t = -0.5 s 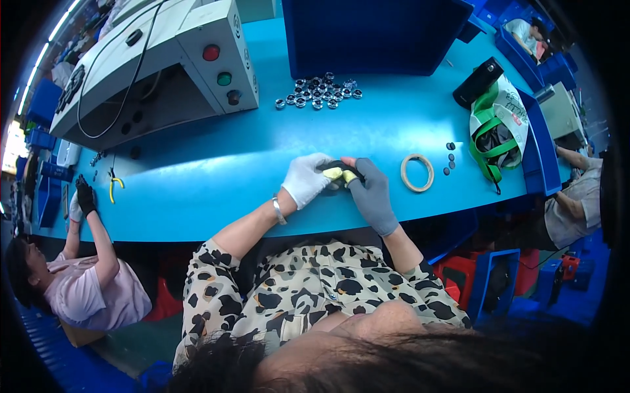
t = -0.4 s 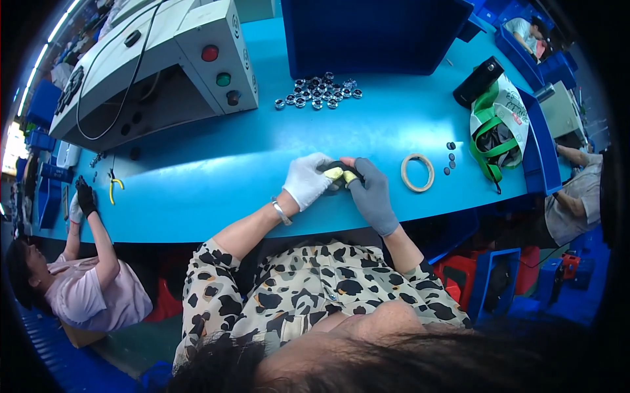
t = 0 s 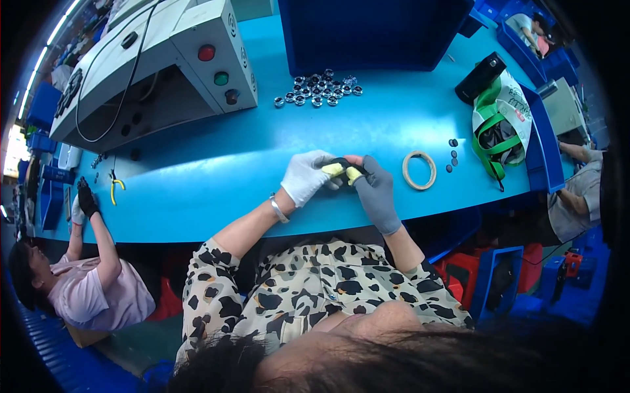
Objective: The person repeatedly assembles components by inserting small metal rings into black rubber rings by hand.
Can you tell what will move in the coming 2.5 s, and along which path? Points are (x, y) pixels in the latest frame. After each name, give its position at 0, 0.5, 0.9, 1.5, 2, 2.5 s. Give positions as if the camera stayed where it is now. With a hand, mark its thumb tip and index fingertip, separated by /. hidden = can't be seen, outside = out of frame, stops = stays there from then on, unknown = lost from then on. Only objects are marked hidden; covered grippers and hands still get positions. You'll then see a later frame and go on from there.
black rubber ring with metal insert: (341, 167) (339, 165) (340, 167) (341, 169) (333, 182) (330, 190)
left hand: (337, 167)/(338, 162) (330, 161)/(335, 162) (337, 174)/(339, 154) (342, 182)/(343, 152) (328, 189)/(336, 174) (328, 204)/(334, 178)
right hand: (355, 175)/(346, 157) (352, 169)/(342, 157) (355, 178)/(348, 165) (355, 176)/(349, 163) (350, 184)/(348, 175) (349, 197)/(342, 180)

